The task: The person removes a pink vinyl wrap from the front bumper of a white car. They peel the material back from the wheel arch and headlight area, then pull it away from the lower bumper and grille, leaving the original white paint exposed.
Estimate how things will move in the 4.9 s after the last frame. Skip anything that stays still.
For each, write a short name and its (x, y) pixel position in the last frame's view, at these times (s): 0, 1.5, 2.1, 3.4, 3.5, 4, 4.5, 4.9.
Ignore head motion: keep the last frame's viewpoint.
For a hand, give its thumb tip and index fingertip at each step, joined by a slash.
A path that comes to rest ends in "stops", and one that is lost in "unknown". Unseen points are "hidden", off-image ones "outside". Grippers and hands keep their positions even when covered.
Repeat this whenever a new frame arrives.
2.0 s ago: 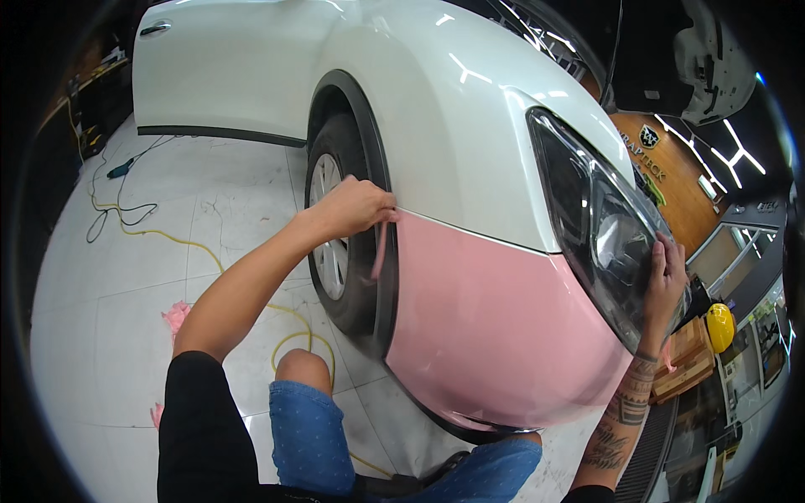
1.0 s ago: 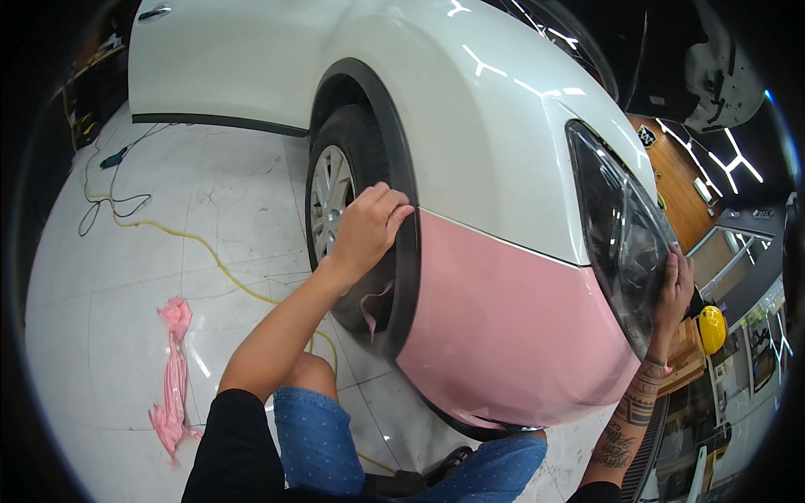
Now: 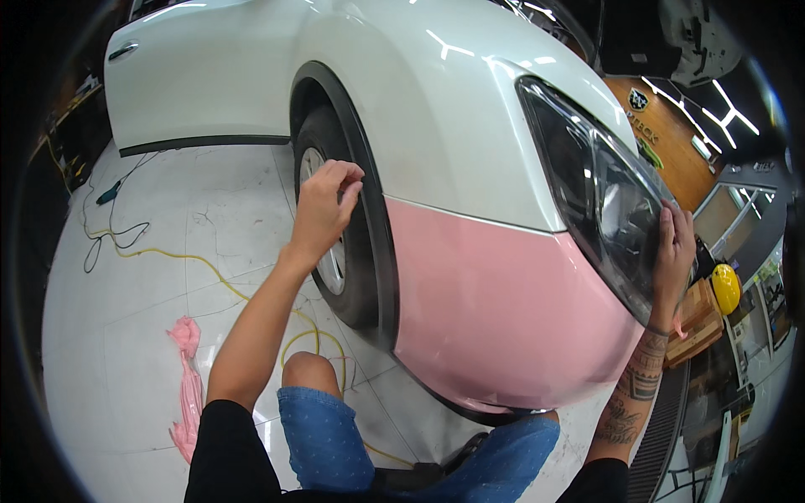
left hand: (356, 184)/(353, 178) (462, 216)/(481, 206) (528, 223)/(537, 222) (543, 213)/(550, 208) (544, 215)/(545, 209) (553, 217)/(535, 208) (557, 214)/(539, 216) (553, 212)/(537, 216)
right hand: (665, 211)/(664, 203) (655, 212)/(657, 207) (655, 209)/(659, 208) stops

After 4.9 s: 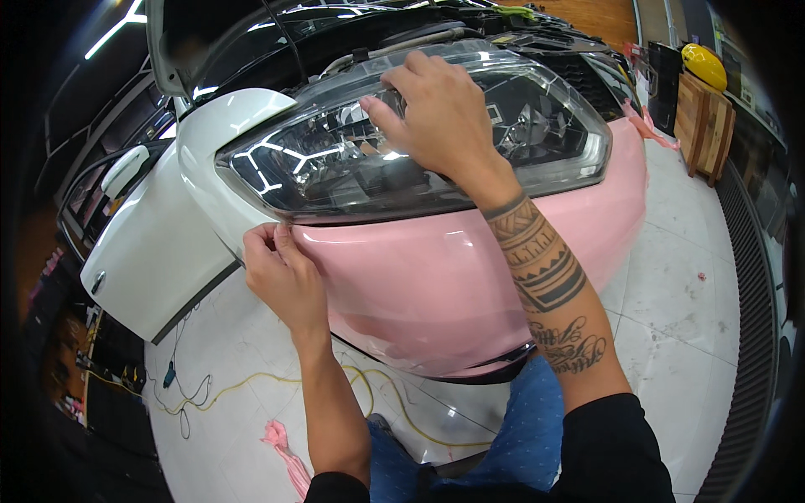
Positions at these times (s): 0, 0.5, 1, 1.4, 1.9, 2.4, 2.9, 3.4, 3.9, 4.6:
left hand: (279, 226)/(280, 235) (387, 288)/(387, 292) (308, 325)/(307, 318) (255, 283)/(252, 276) (257, 290)/(251, 284) (263, 282)/(257, 279) (260, 279)/(255, 279) (257, 282)/(253, 281) (270, 284)/(276, 272) (278, 283)/(286, 274)
right hand: (370, 106)/(397, 87) (375, 107)/(398, 93) (395, 87)/(394, 68) (337, 99)/(325, 86) (345, 82)/(361, 75) (353, 70)/(372, 66) (356, 68)/(374, 65) (352, 72)/(367, 68) (354, 69)/(369, 67) (282, 384)/(280, 373)

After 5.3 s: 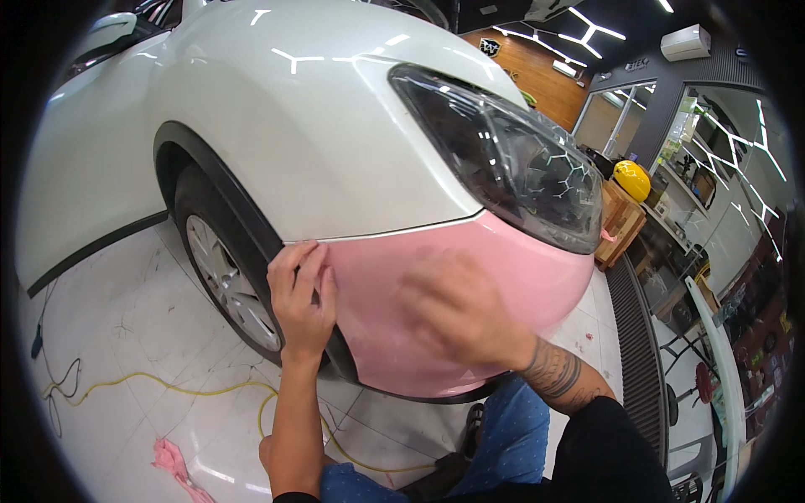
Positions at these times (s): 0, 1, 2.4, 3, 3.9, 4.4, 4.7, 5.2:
left hand: (324, 270)/(323, 246) (328, 268)/(325, 256) (265, 291)/(257, 282) (270, 290)/(258, 279) (260, 289)/(249, 278) (250, 292)/(239, 279) (243, 295)/(231, 282) (256, 291)/(244, 280)
right hand: (418, 320)/(411, 297) (483, 242)/(479, 230) (489, 228)/(491, 217) (496, 209)/(502, 211) (468, 223)/(468, 221) (473, 219)/(445, 218) (496, 225)/(488, 217) (488, 224)/(488, 218)

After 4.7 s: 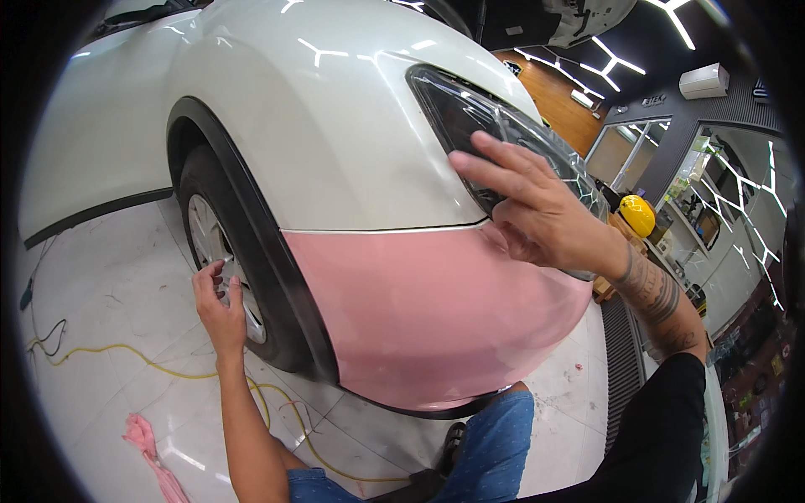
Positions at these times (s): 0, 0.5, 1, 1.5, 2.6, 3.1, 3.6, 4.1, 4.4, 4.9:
left hand: (233, 279)/(222, 264) (247, 277)/(236, 264) (243, 278)/(233, 265) (458, 241)/(466, 222) (460, 214)/(438, 217) (461, 225)/(443, 220) (461, 220)/(462, 212) (444, 200)/(416, 212) (462, 218)/(433, 229) (469, 221)/(465, 242)
right hand: (500, 235)/(492, 226) (491, 233)/(492, 227) (472, 227)/(423, 211) (565, 189)/(568, 177) (552, 176)/(560, 154) (550, 175)/(558, 158) (551, 181)/(557, 161) (548, 176)/(553, 163) (551, 178)/(556, 161) (545, 176)/(552, 161)

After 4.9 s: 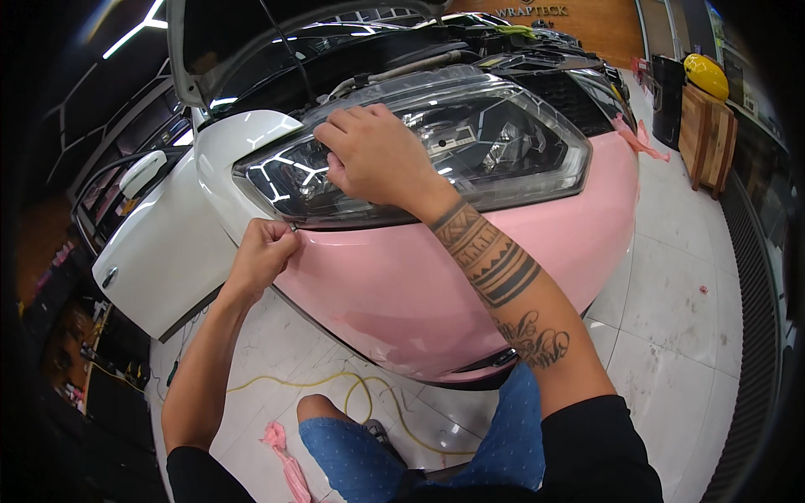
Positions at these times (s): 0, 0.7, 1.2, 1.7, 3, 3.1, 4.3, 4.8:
left hand: (297, 239)/(291, 257) (325, 240)/(332, 260) (310, 272)/(325, 289) (321, 250)/(316, 237) (309, 258)/(300, 241) (313, 258)/(304, 239) (306, 308)/(305, 292) (319, 255)/(313, 242)
right hand: (333, 160)/(333, 142) (306, 231)/(326, 226) (313, 235)/(326, 247) (322, 238)/(333, 253) (320, 243)/(317, 239) (320, 243)/(316, 238) (327, 232)/(336, 253) (358, 223)/(379, 245)

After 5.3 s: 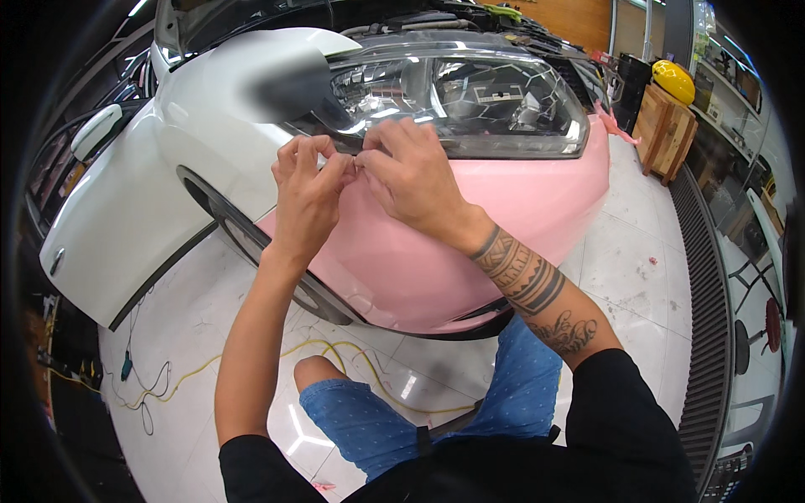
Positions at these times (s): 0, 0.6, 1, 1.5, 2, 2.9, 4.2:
pink vinyl bumper wrap: (415, 258) (409, 261) (417, 265) (414, 264) (424, 266) (429, 267) (393, 255)
left hand: (345, 174)/(347, 171) (329, 184)/(336, 174) (336, 182)/(334, 174) (321, 187)/(317, 170) (330, 201)/(328, 192) (311, 197)/(308, 176) (319, 202)/(313, 188)
right hand: (373, 174)/(373, 169) (361, 183)/(359, 171) (358, 178)/(359, 170) (338, 203)/(319, 170) (346, 205)/(330, 166) (329, 199)/(316, 173) (336, 207)/(330, 199)

